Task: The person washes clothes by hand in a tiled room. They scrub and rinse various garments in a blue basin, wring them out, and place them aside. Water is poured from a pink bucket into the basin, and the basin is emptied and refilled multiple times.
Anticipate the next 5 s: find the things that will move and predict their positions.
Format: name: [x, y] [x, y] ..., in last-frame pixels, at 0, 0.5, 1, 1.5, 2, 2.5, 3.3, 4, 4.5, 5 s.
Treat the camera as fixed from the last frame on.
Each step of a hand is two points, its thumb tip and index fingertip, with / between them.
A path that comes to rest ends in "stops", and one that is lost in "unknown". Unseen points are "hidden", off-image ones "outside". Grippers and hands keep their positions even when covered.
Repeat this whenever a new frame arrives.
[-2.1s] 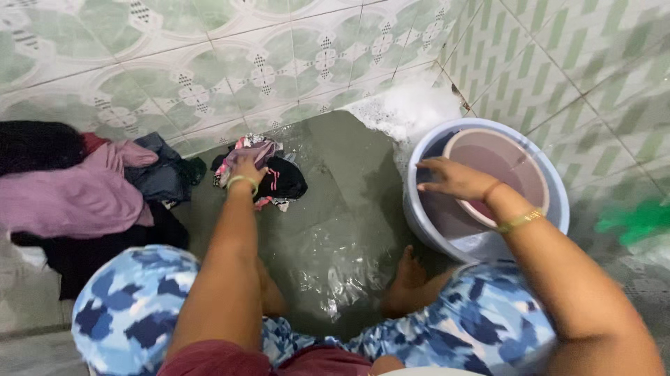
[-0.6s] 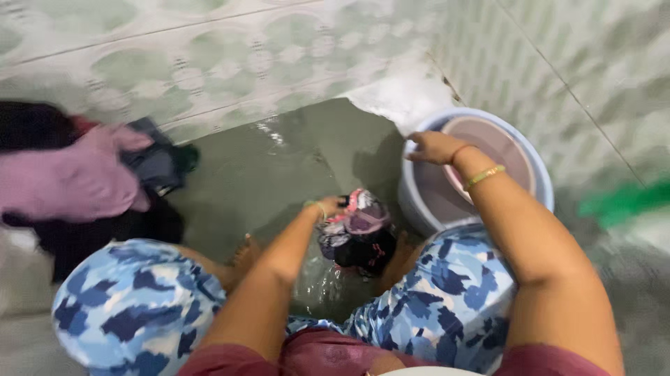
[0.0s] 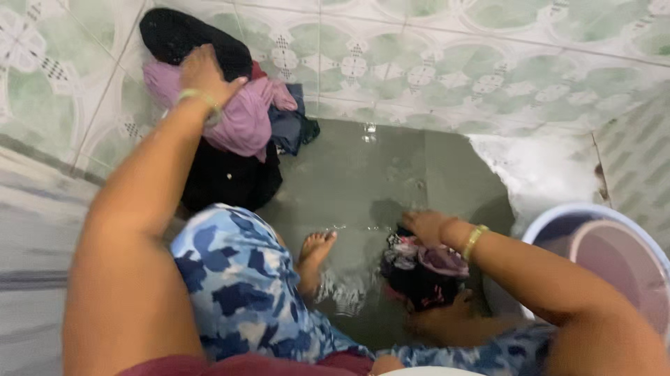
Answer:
bundle of mauve, red and black dotted clothes: [215, 89] [197, 97] [185, 113] [286, 155] [419, 244] [430, 237] stops
bright pink garment: hidden hidden hidden [228, 108] [325, 154] [317, 153] [467, 143] [494, 221] [495, 230] [495, 230]
black floral garment: hidden hidden hidden [194, 72] [194, 72] [225, 122] [377, 132] [463, 172] stops
large plain black garment: [230, 180] [230, 180] [230, 180] [230, 180] [230, 180] [239, 207] [387, 219] [396, 204] stops
small dark green cloth: [309, 131] [309, 131] [309, 131] [309, 131] [309, 131] [309, 131] [309, 131] [309, 131] [304, 140] [330, 171]
black and white garment: hidden hidden hidden hidden [340, 195] [340, 195] [455, 234] [477, 303] stops
dark purple garment: hidden hidden hidden [256, 84] [365, 177] [355, 142] [380, 145] [402, 148] [376, 144] [409, 166]
left hand: [244, 83]/[208, 52] [190, 113]/[150, 130] [166, 126]/[147, 143] [267, 177]/[261, 182] [330, 199]/[330, 187] [221, 171]/[183, 172] [385, 190]/[394, 193] [332, 187]/[329, 190] [304, 165]/[284, 133] [349, 187]/[351, 192]
right hand: [416, 241]/[401, 223] [240, 90]/[255, 63] [221, 123]/[232, 87] [314, 177]/[342, 158] [453, 235]/[473, 221] [318, 173]/[347, 149] [461, 173]/[468, 143] [502, 232]/[509, 245] [372, 149]/[382, 127] [401, 168]/[416, 174]

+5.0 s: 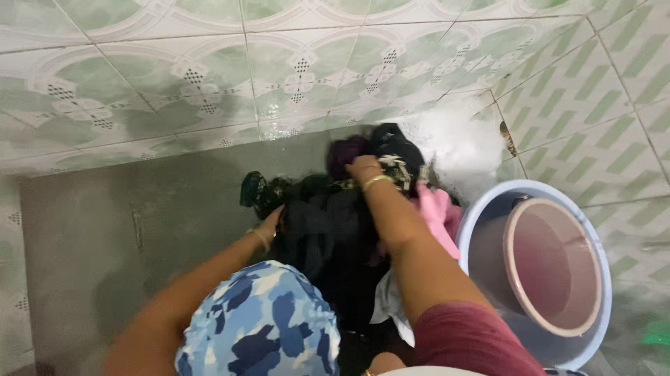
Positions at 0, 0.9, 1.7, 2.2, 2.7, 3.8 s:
pink bucket: [544, 266] [567, 266] [555, 262] [555, 262] [555, 262] [552, 251]
blue basin: [534, 274] [534, 274] [554, 286] [552, 280] [569, 284] [633, 329]
small dark green cloth: [264, 193] [300, 162] stops
left hand: [289, 203]/[294, 205] [208, 187]/[205, 187] [487, 279]/[496, 258] [503, 290]/[480, 272] [508, 290]/[491, 274] [520, 289]/[534, 248]
right hand: [340, 165]/[356, 166] [544, 252]/[559, 222] [625, 243]/[669, 229] outside unknown

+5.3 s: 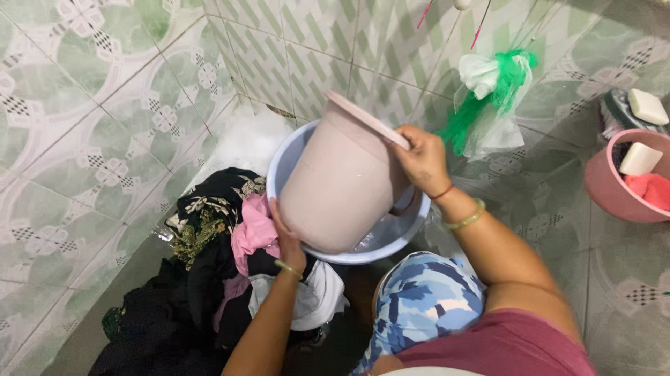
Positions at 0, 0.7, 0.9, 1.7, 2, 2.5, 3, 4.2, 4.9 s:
pink bucket: [340, 175] [310, 143] [312, 109] [336, 120] [340, 130] [332, 127] [344, 129] [365, 135] [111, 174]
left hand: [292, 220]/[269, 201] [218, 194]/[211, 168] [248, 176]/[266, 167] [300, 176]/[310, 175] [302, 173]/[303, 172] [307, 174]/[316, 173] [315, 176]/[313, 170] [308, 179]/[311, 167] outside/[2, 204]
right hand: [390, 140]/[392, 138] [399, 111]/[385, 118] [398, 117]/[382, 116] [402, 134]/[391, 132] [401, 130]/[394, 126] [369, 157]/[379, 145] [371, 168]/[376, 158] [396, 159]/[394, 148] [225, 169]/[223, 160]

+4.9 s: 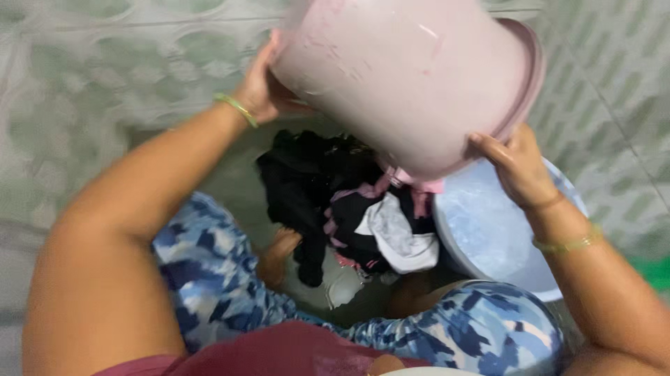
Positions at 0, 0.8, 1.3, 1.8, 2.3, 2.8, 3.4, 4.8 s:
pink bucket: [408, 78] [150, 152] [127, 153] [147, 177] [171, 172] [184, 178] [208, 181] [208, 181]
black and white garment: [389, 232] [389, 232] [389, 232] [389, 232] [389, 232] [389, 232] [396, 245] [386, 80]
left hand: [273, 33]/[317, 45] [71, 137]/[84, 128] [35, 135]/[55, 125] [84, 156]/[90, 147] [136, 180]/[126, 167] [196, 188]/[183, 157] [357, 252]/[370, 214] [343, 35]/[352, 13]
right hand: [473, 137]/[469, 129] [211, 205]/[210, 200] [201, 209]/[199, 203] [202, 231]/[197, 230] [213, 225]/[215, 214] [411, 195]/[409, 191] [469, 191]/[474, 176] [406, 189]/[409, 156]

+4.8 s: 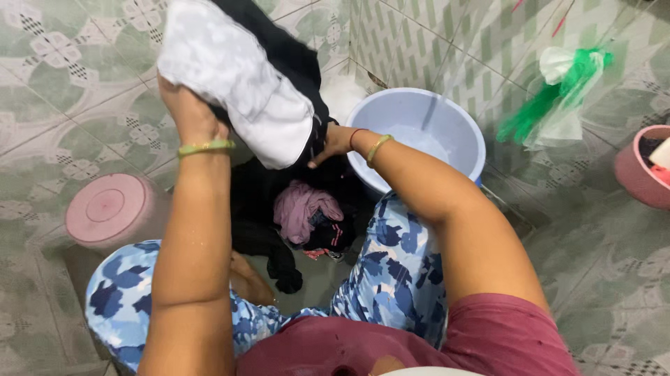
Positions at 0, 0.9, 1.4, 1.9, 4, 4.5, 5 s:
blue basin: [417, 138] [414, 164] [408, 154] [408, 148] stops
bright pink garment: [325, 169] [325, 169] [331, 166] [325, 170] [284, 171] stops
black and white garment: [249, 81] [400, 92] [409, 159] stops
left hand: [179, 55]/[182, 38] [380, 123]/[371, 81] [343, 187]/[331, 157] [314, 186]/[306, 187] [383, 169]/[377, 170] stops
right hand: [316, 164]/[309, 138] [462, 142]/[478, 120] [434, 144]/[442, 133] [422, 146]/[430, 132] unknown

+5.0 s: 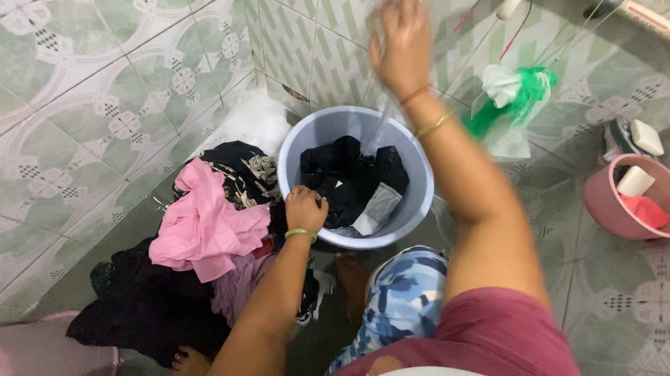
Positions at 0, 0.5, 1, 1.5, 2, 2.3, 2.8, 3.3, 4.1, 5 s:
black and white garment: [354, 186] [354, 186] [354, 186] [354, 186] [354, 186] [354, 186] [347, 180] [345, 195] [368, 179] [330, 188]
left hand: [324, 200]/[318, 200] [327, 194]/[322, 187] [352, 137]/[359, 136] [350, 170]/[349, 165] [361, 134]/[369, 130] [374, 128]/[368, 118] [438, 207]/[452, 187] [354, 209]/[348, 189] [333, 147]/[331, 151] [342, 207]/[341, 185]
right hand: [363, 50]/[379, 27] [391, 94]/[385, 91] [324, 167]/[315, 170] [330, 179]/[323, 163] [383, 115]/[380, 114] [375, 97]/[368, 106] [345, 155]/[346, 150] [354, 207]/[363, 209] [403, 163]/[390, 152] [356, 216]/[357, 210]

